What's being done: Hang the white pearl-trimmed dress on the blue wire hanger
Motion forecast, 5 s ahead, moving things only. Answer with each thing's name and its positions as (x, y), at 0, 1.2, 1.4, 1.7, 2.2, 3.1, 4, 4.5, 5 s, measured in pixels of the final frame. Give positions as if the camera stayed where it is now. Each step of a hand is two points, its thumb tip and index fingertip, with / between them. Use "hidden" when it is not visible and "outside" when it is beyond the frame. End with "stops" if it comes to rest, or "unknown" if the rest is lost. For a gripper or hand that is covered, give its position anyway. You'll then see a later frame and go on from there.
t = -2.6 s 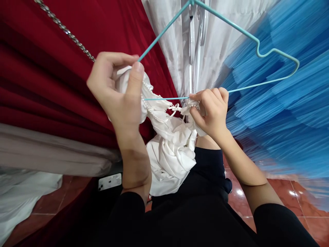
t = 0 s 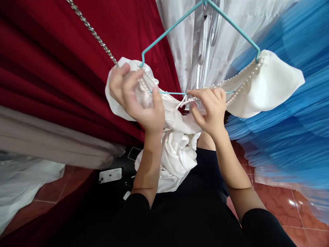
white pearl-trimmed dress: (177, 134) (182, 138) (183, 136) (184, 136) (183, 135) (179, 137) (169, 141) (175, 128) (174, 136)
blue wire hanger: (200, 57) (200, 55) (198, 54) (198, 55) (194, 55) (206, 54) (205, 58) (209, 55) (206, 56)
left hand: (162, 86)/(147, 72) (182, 95)/(190, 93) (179, 96)/(188, 94) (179, 97)/(187, 93) (174, 96)/(182, 95) (180, 99)/(188, 96) (119, 38)/(118, 43) (183, 141)/(184, 144) (181, 160)/(183, 152)
right hand: (196, 102)/(189, 93) (196, 106)/(187, 95) (220, 97)/(220, 81) (237, 79)/(253, 54) (288, 70)/(286, 58) (215, 97)/(212, 95) (215, 99)/(213, 103) stops

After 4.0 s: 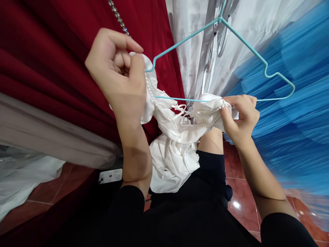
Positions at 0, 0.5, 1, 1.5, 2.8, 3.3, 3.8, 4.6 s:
white pearl-trimmed dress: (177, 141) (182, 129) (178, 138) (188, 153) (202, 148) (202, 146) (201, 146) (199, 133)
blue wire hanger: (213, 67) (217, 65) (215, 66) (212, 66) (206, 67) (206, 66) (209, 66) (209, 65)
left hand: (141, 48)/(140, 52) (189, 142)/(189, 145) (183, 162)/(184, 154) unknown
right hand: (221, 104)/(218, 107) (222, 102)/(219, 105) (221, 102)/(219, 105) (221, 98)/(220, 102) (301, 91)/(322, 86) (303, 83)/(323, 78) (307, 77)/(325, 78) unknown

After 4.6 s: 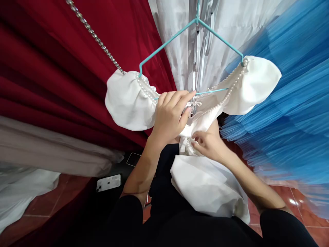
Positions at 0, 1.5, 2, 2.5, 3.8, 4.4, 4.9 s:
white pearl-trimmed dress: (191, 134) (187, 144) (199, 153) (198, 147) (192, 147) (200, 148) (202, 145)
blue wire hanger: (194, 65) (195, 65) (195, 66) (198, 65) (193, 66) (187, 69) (192, 70)
left hand: (191, 107)/(197, 94) (190, 109)/(196, 92) (190, 111)/(198, 93) (192, 108)/(200, 95) (160, 107)/(155, 98) (161, 95)/(163, 97) (168, 96)/(167, 98)

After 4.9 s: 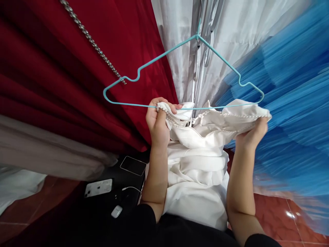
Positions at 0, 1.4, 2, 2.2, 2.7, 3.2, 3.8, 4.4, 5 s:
white pearl-trimmed dress: (198, 151) (186, 148) (194, 147) (194, 147) (197, 147) (192, 150) (186, 147) stops
blue wire hanger: (191, 78) (201, 76) (197, 75) (191, 75) (190, 75) (190, 74) (196, 74) (197, 75) (192, 75)
left hand: (166, 101)/(165, 102) (158, 78)/(155, 75) (172, 96)/(175, 110) (168, 96)/(170, 111) (168, 95)/(171, 112) (170, 96)/(173, 111) (150, 116)/(158, 118) (134, 86)/(138, 76) (114, 113)/(108, 110)
right hand: (261, 110)/(251, 112) (238, 98)/(225, 109) (233, 108)/(229, 108) (249, 110)/(253, 111) (259, 79)/(265, 77) (206, 120)/(204, 116) (226, 107)/(217, 108) (227, 113)/(222, 107) (228, 109)/(218, 106)

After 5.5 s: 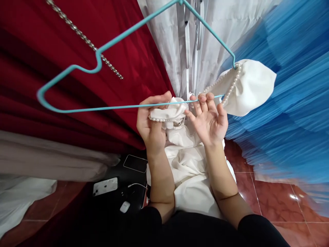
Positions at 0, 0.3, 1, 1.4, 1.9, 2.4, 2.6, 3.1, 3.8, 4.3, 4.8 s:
white pearl-trimmed dress: (188, 148) (189, 147) (190, 148) (193, 149) (189, 150) (181, 146) (180, 147) (182, 147) (192, 146) stops
blue wire hanger: (172, 60) (171, 60) (170, 58) (182, 59) (195, 60) (198, 62) (197, 61) (198, 59) (188, 61) (178, 61) (176, 61)
left hand: (160, 111)/(161, 101) (154, 103)/(159, 106) (147, 100)/(152, 104) (156, 99)/(161, 103) (162, 105)/(164, 103) (107, 84)/(101, 75) (111, 75)/(109, 65) (101, 54)/(112, 59) (161, 91)/(163, 98) (159, 95)/(160, 104) (155, 93)/(157, 101)
right hand: (220, 101)/(209, 97) (220, 109)/(210, 107) (265, 63)/(265, 57) (246, 98)/(242, 95) (232, 97)/(220, 101) (236, 93)/(225, 99) (234, 94)/(224, 101) (235, 94)/(222, 100) (251, 96)/(251, 100) (275, 79)/(281, 74) (245, 60)/(256, 55)

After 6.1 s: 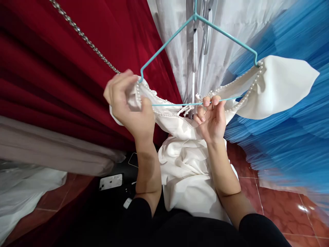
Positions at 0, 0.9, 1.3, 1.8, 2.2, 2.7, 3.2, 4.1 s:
white pearl-trimmed dress: (188, 148) (189, 149) (196, 150) (194, 151) (194, 151) (193, 155) (188, 156) (189, 153)
blue wire hanger: (197, 67) (191, 68) (186, 69) (181, 69) (182, 70) (189, 68) (201, 67) (203, 68)
left hand: (149, 86)/(151, 87) (164, 103)/(166, 103) (157, 102)/(156, 103) (153, 99)/(150, 102) (151, 99)/(148, 101) (160, 100)/(158, 101) (144, 118)/(140, 115) (190, 108)/(190, 102)
right hand: (225, 96)/(213, 106) (217, 101)/(208, 101) (237, 88)/(249, 72) (262, 75)/(261, 73) (263, 72)/(261, 71) (204, 117)/(198, 107) (207, 104)/(199, 101) (208, 104)/(200, 103)

